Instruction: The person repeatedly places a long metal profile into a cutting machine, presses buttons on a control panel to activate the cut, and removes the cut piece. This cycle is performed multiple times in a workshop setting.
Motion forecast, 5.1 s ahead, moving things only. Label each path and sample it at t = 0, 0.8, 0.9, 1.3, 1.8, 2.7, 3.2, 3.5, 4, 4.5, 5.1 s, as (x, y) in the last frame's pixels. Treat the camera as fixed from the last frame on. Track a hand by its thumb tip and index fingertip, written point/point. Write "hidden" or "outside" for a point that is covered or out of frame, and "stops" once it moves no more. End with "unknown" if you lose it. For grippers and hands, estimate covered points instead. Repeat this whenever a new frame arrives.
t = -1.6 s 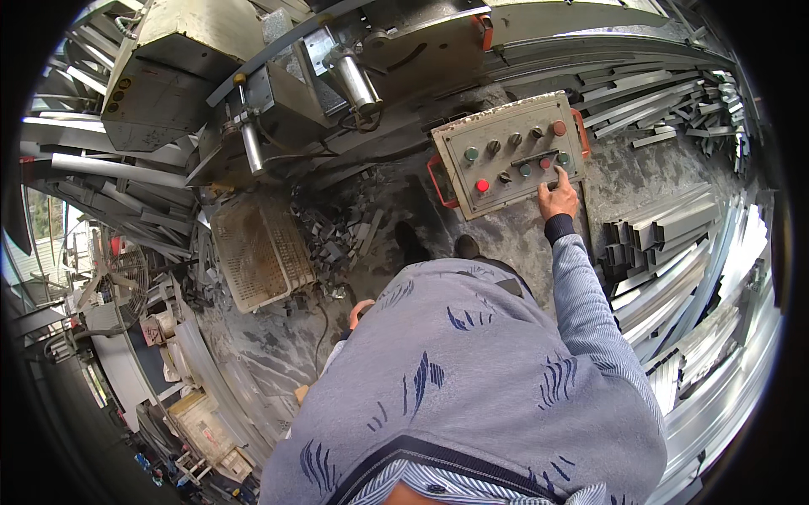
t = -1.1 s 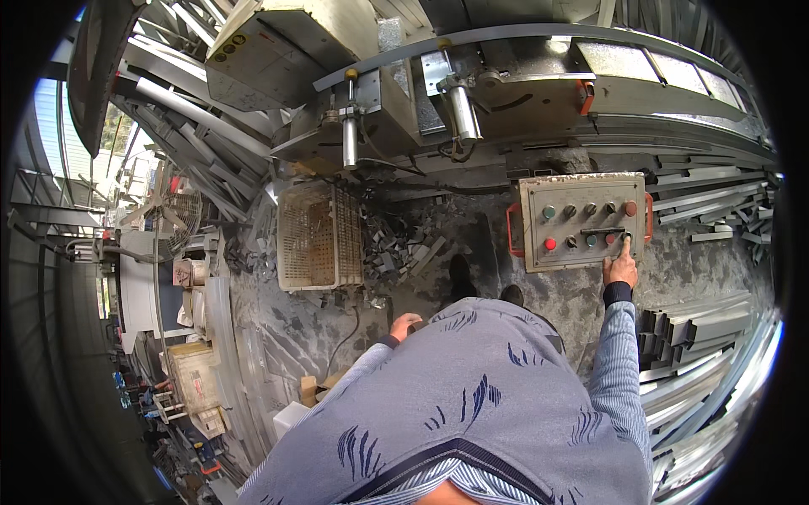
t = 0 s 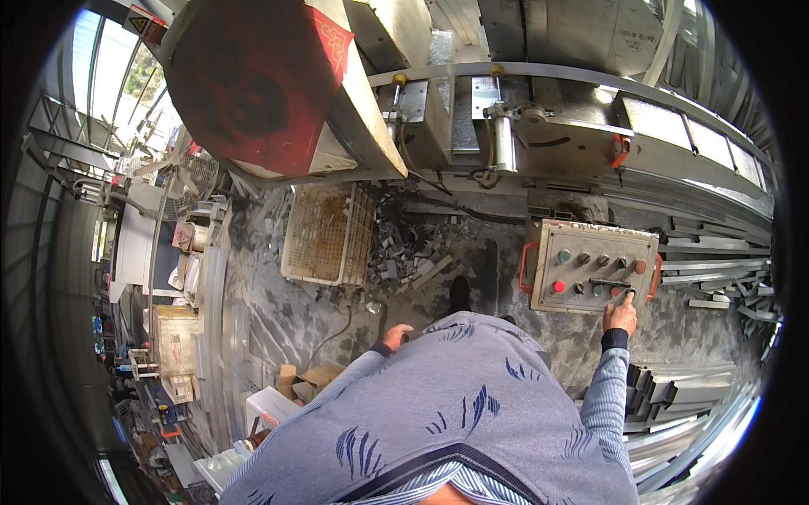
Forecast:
left hand: (411, 334)/(413, 330) (408, 342)/(411, 338) (409, 342)/(412, 338) (411, 340)/(413, 337) (415, 326)/(415, 324) (704, 352)/(704, 323) (420, 291)/(414, 285) (387, 375)/(384, 376) (417, 321)/(415, 318) (409, 352)/(410, 354) (417, 348)/(416, 350)
right hand: (612, 307)/(634, 292) (610, 312)/(634, 293) (610, 312)/(633, 293) (610, 313)/(633, 294) (611, 312)/(634, 294) (616, 309)/(638, 289) (612, 313)/(636, 294) (611, 312)/(631, 299) (587, 283)/(585, 290) (587, 283)/(587, 290) (527, 158)/(531, 160)

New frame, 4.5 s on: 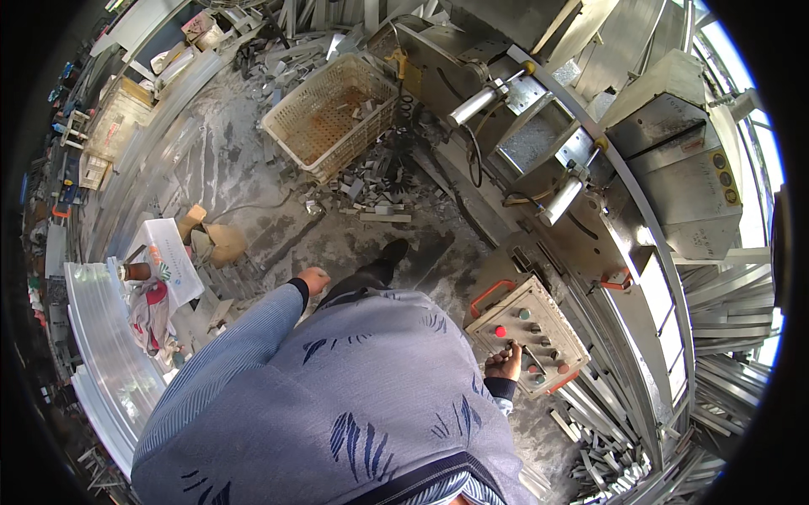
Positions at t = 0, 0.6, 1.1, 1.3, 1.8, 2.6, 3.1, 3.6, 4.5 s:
long aluminium profile: (638, 196) (638, 196) (603, 134) (605, 137) (597, 129) (602, 143) (640, 202) stops
left hand: (327, 279)/(325, 281) (335, 280)/(332, 280) (331, 293)/(330, 296) (330, 293)/(331, 295) (333, 275)/(334, 277) (337, 266)/(337, 268) (349, 261)/(347, 261) (371, 263)/(369, 262) (357, 260)/(354, 257)
right hand: (514, 343)/(510, 347) (569, 226)/(570, 230) (582, 130)/(589, 116) (586, 128)/(592, 119) (574, 112)/(579, 107) (578, 122)/(586, 99) (571, 311)/(586, 300) (491, 357)/(511, 357) (509, 350)/(508, 356)

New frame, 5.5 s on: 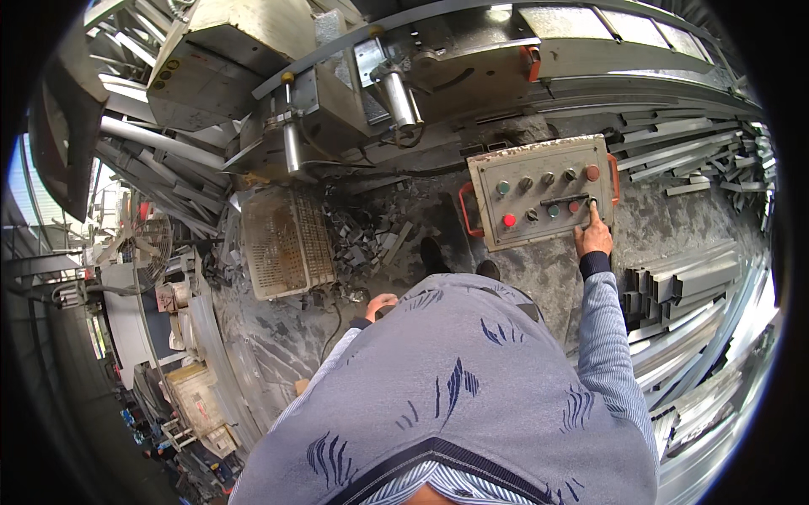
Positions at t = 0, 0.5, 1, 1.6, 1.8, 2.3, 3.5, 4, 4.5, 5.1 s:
left hand: (396, 299)/(394, 296) (391, 308)/(392, 304) (392, 318)/(391, 309) (388, 316)/(390, 310) (389, 315)/(390, 311) (389, 306)/(389, 305) (391, 308)/(391, 307) (392, 316)/(390, 318) (385, 324)/(390, 319) (398, 321)/(399, 319)
right hand: (578, 229)/(594, 201) (580, 224)/(598, 200) (581, 225)/(598, 201) (580, 227)/(598, 201) (580, 226)/(598, 201) (581, 227)/(599, 202) (580, 226)/(599, 200) (580, 227)/(598, 202) (532, 223)/(535, 231) (543, 207)/(543, 217)

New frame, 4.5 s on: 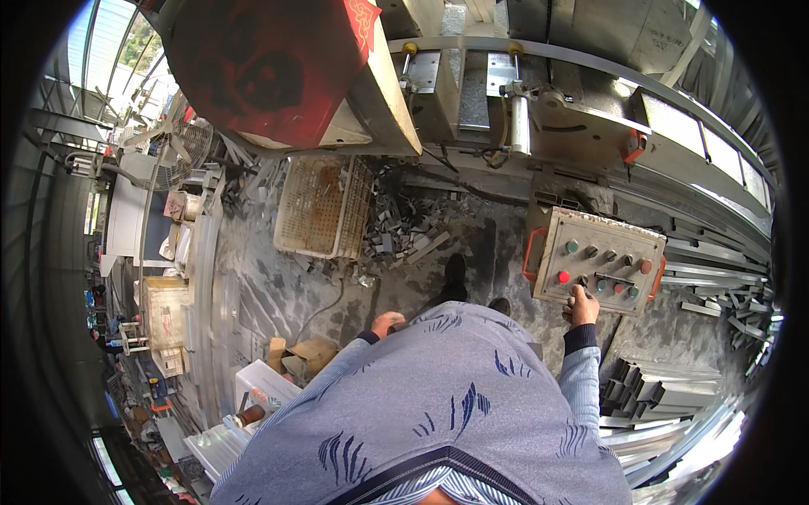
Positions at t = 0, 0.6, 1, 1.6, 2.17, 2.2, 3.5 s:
long aluminium profile: (594, 62) (594, 62) (594, 62) (559, 50) (533, 41) (530, 43) (506, 40)
left hand: (396, 322)/(403, 319) (409, 323)/(409, 322) (414, 326)/(414, 326) (419, 335)/(420, 337) (417, 339)/(418, 341) (416, 338)/(418, 340) (421, 322)/(424, 324)
right hand: (576, 286)/(574, 295) (590, 276)/(587, 285) (591, 277)/(591, 285) (509, 74)/(502, 54) (501, 48)/(490, 32) (499, 48)/(488, 32) (487, 47)/(474, 34)

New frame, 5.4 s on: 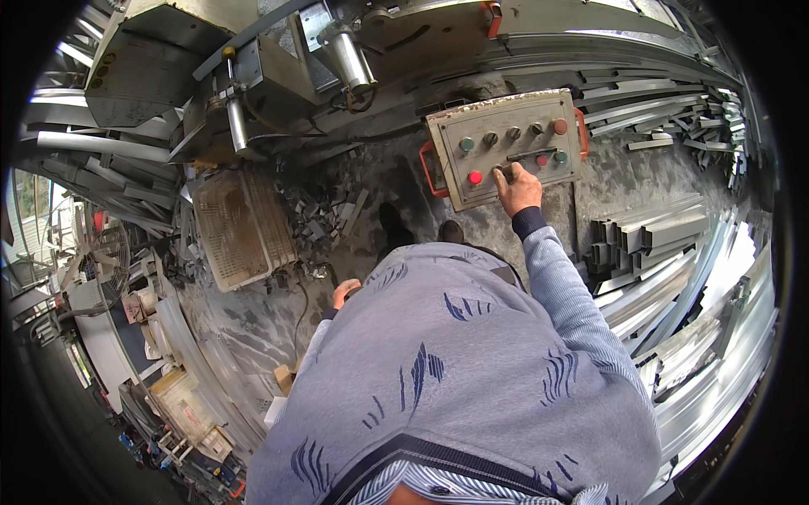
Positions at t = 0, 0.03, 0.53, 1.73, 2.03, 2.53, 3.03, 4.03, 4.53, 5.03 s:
right hand: (497, 174)/(508, 172) (502, 174)/(513, 172) (545, 178)/(563, 156) (549, 178)/(564, 155) (549, 178)/(564, 155) (549, 179)/(564, 156) (548, 180)/(565, 156) (549, 178)/(565, 155) (550, 180)/(564, 156) (525, 181)/(534, 179)

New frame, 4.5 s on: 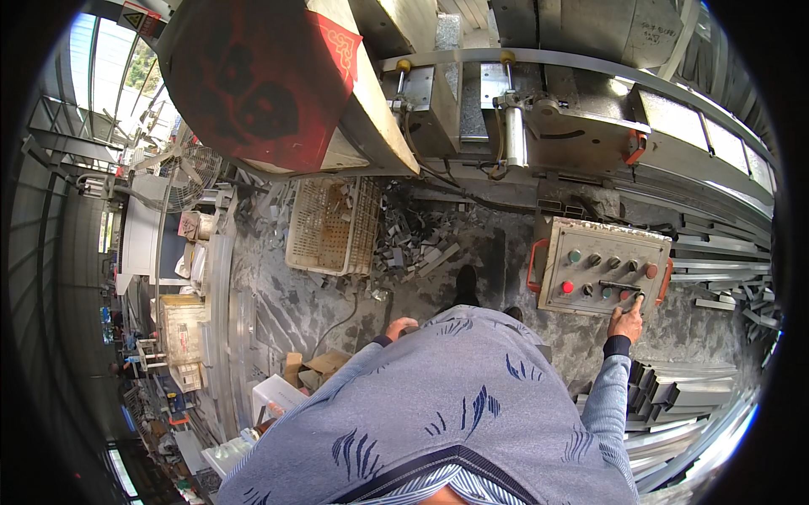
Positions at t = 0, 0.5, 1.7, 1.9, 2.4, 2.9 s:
long aluminium profile: (587, 63) (587, 63) (587, 63) (587, 63) (568, 50) (553, 44)
left hand: (411, 330)/(415, 325) (410, 331)/(415, 327) (428, 330)/(426, 331) (426, 330)/(426, 330) (427, 346)/(430, 349) (434, 357)/(436, 358)
right hand: (621, 312)/(642, 295) (602, 305)/(610, 306) (596, 284)/(597, 292) (602, 269)/(605, 277) (497, 84)/(494, 68) (493, 57)/(490, 46)

